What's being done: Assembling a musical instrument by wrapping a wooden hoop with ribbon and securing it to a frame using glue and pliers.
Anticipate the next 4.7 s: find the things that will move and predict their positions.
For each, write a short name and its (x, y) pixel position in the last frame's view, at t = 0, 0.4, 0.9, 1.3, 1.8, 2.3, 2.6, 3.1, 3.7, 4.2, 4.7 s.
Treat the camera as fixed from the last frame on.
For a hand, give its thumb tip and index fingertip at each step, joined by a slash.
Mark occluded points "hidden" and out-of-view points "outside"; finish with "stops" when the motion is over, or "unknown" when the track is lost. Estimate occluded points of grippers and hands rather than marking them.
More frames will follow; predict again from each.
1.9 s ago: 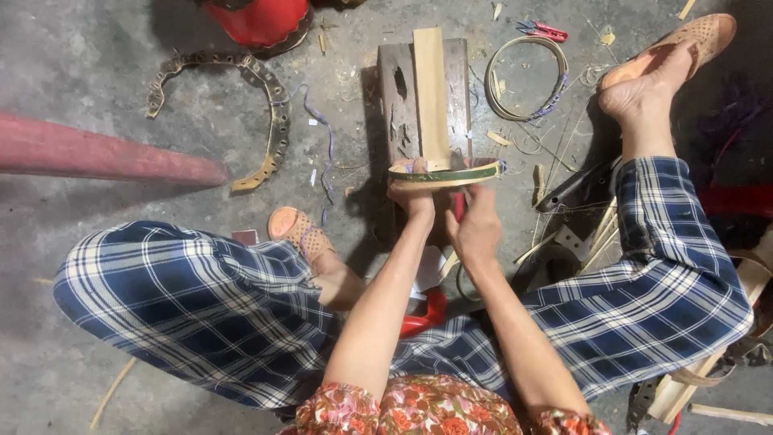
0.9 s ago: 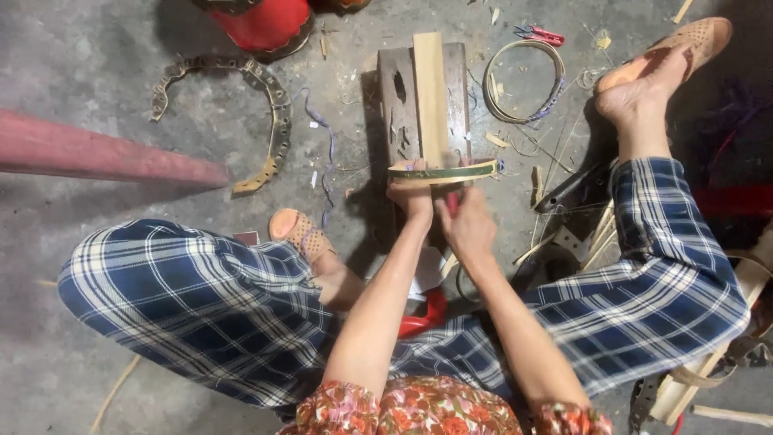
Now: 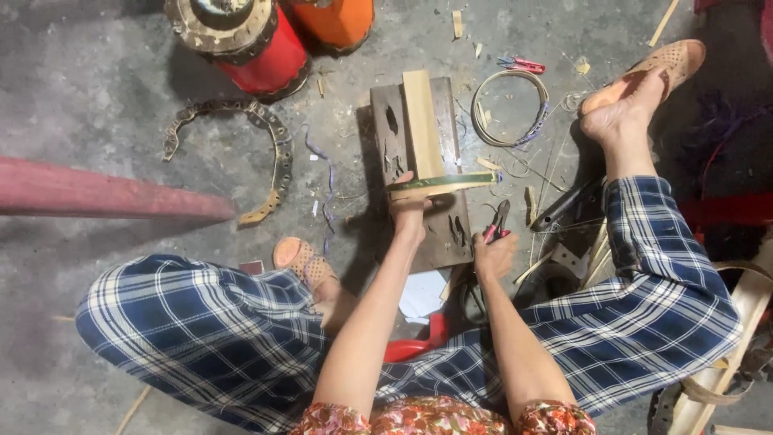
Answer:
green bamboo hoop with attached wooden slat: (431, 167) (440, 151) (452, 131) (484, 151) (504, 158) (502, 156) (480, 151) (470, 151) (453, 161) (455, 164) (460, 169)
red-handled pliers: (496, 226) (501, 225) (544, 213) stops
left hand: (427, 186)/(408, 172) (432, 178)/(419, 161) (431, 181)/(427, 194) (454, 193)/(453, 208) (461, 212)/(461, 227) (457, 212)/(461, 231) (448, 197)/(466, 228) (402, 165)/(359, 120) (395, 167)/(375, 142) (397, 167)/(380, 141) (405, 169)/(386, 141)
right hand: (480, 234)/(506, 237) (483, 230)/(515, 223) (462, 225)/(493, 185) (454, 236)/(486, 206) (467, 250)/(482, 228) (469, 245)/(479, 229) (473, 243)/(482, 234) (477, 232)/(479, 227) (471, 227)/(468, 220) (462, 240)/(467, 217) (459, 247)/(458, 232)

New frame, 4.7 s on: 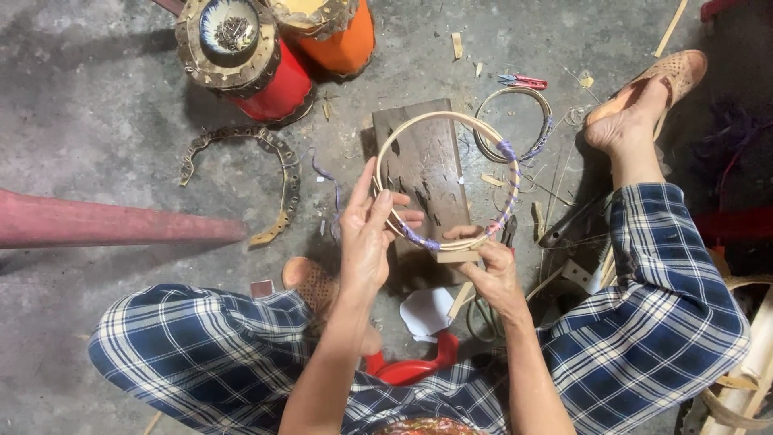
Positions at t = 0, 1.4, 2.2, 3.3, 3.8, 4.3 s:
green bamboo hoop with attached wooden slat: (444, 187) (436, 228) (427, 235) (402, 232) (391, 148) (416, 130)
left hand: (386, 191)/(370, 163) (420, 209)/(422, 208) (414, 205)/(409, 188) (410, 197)/(405, 189) (438, 154)/(438, 157) (415, 212)/(408, 209)
right hand: (449, 264)/(447, 249) (430, 267)/(441, 219) (653, 86)/(630, 84) (552, 167)/(553, 160) (460, 204)/(459, 197) (438, 216)/(434, 210)

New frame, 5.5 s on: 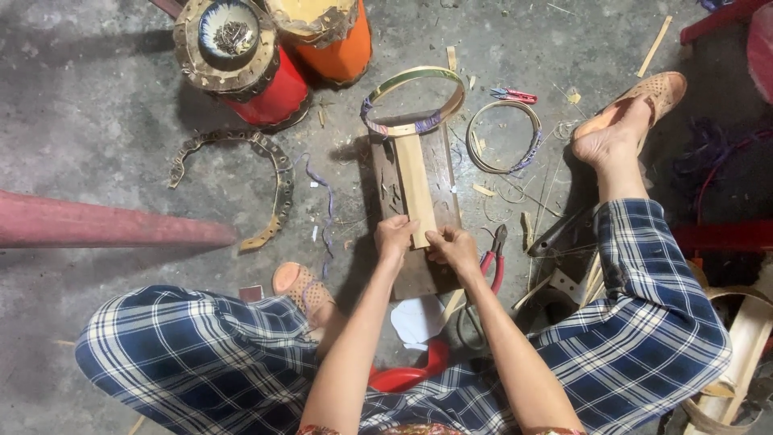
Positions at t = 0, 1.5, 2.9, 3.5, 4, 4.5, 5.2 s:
smaller bamboo hoop with purple ribbon: (504, 137) (504, 137) (513, 152) (452, 222) (448, 224) (438, 218) (428, 220)
left hand: (419, 221)/(406, 219) (426, 221)/(411, 224) (421, 222)/(406, 223) (411, 225)/(405, 216) (412, 238)/(400, 217) (405, 248)/(403, 216) (405, 233)/(401, 230)
right hand: (429, 235)/(432, 239) (514, 136)/(521, 141) (529, 176)/(536, 172) (494, 221)/(494, 202) (484, 217)/(482, 200) (474, 217)/(474, 201) (460, 224)/(458, 203)

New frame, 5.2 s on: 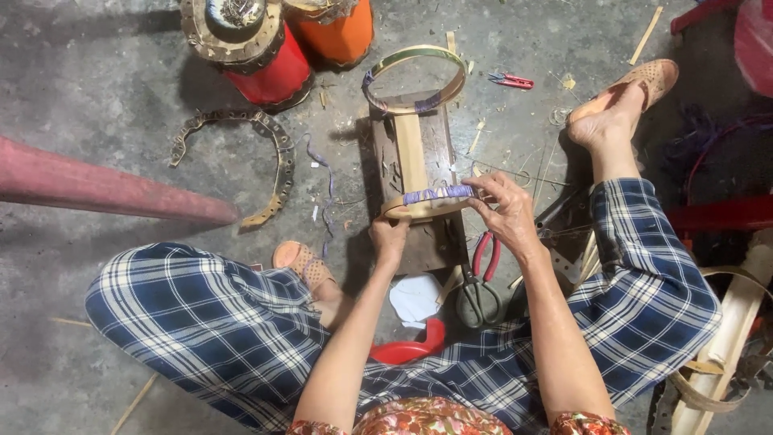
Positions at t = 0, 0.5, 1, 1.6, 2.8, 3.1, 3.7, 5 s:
smaller bamboo hoop with purple ribbon: (430, 202) (427, 206) (425, 210) (425, 210) (348, 171) (351, 170) (362, 163) (305, 175)
red-handled pliers: (487, 248) (487, 248) (487, 248) (487, 248) (509, 265) (527, 260) stops
left hand: (407, 217)/(402, 214) (402, 217)/(399, 217) (404, 218)/(400, 217) (401, 218)/(388, 206) (378, 177)/(369, 167) (380, 177)/(369, 167) (392, 176)/(383, 161) (328, 173)/(317, 165)
right hand: (464, 200)/(463, 179) (467, 205)/(487, 151) (448, 214)/(451, 208) (452, 214)/(455, 212) (500, 266)/(509, 251) (455, 300)/(478, 288) (487, 203)/(486, 177) (496, 217)/(489, 221)

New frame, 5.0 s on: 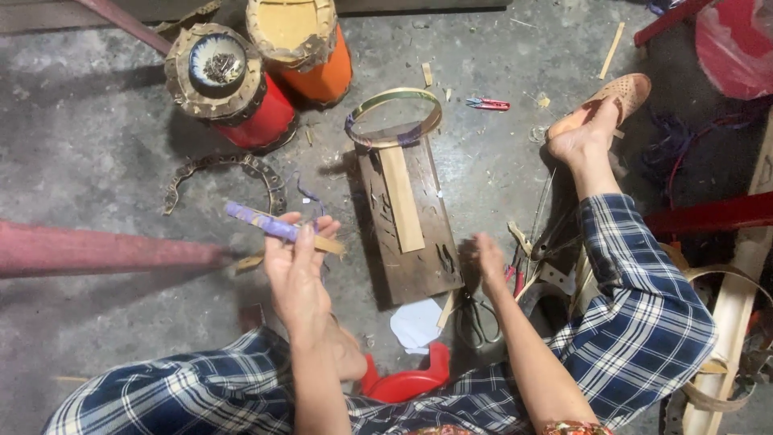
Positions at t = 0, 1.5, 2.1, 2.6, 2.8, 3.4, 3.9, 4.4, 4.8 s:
smaller bamboo hoop with purple ribbon: (283, 231) (319, 245) (329, 272) (344, 272) (353, 264) (318, 227) (283, 238) (268, 238) (398, 254)
left hand: (305, 228)/(293, 218) (348, 242)/(339, 236) (355, 256)/(337, 254) (373, 259)/(347, 258) (382, 258)/(361, 254) (342, 236)/(338, 229) (309, 235)/(305, 230) (263, 234)/(265, 230) (390, 258)/(389, 259)
right hand: (480, 233)/(473, 236) (436, 220)/(442, 205) (515, 187)/(513, 181) (507, 189)/(508, 191) (506, 183)/(509, 184) (369, 51)/(367, 46) (243, 59)/(243, 55) (403, 181)/(398, 158) (439, 260)/(439, 252)

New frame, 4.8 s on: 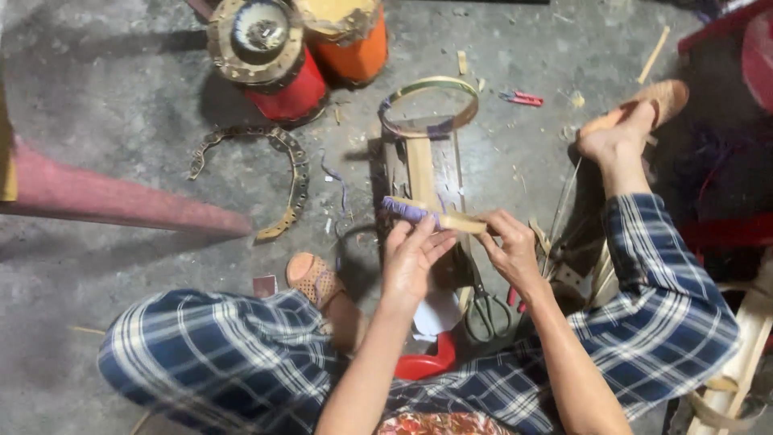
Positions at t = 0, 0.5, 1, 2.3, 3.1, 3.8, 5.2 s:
smaller bamboo hoop with purple ribbon: (434, 216) (440, 230) (435, 232) (440, 233) (442, 238) (433, 244) (437, 242)
left hand: (428, 215)/(425, 220) (415, 235)/(399, 217) (414, 239)/(409, 232) (422, 242)/(417, 232) (430, 245)/(418, 229) (420, 251)/(410, 234) (421, 251)/(412, 234)
right hand: (471, 228)/(472, 221) (482, 237)/(481, 230) (473, 235)/(475, 216) (456, 236)/(454, 237) (449, 245)/(453, 226) (443, 242)/(447, 233) (443, 246)/(449, 231)

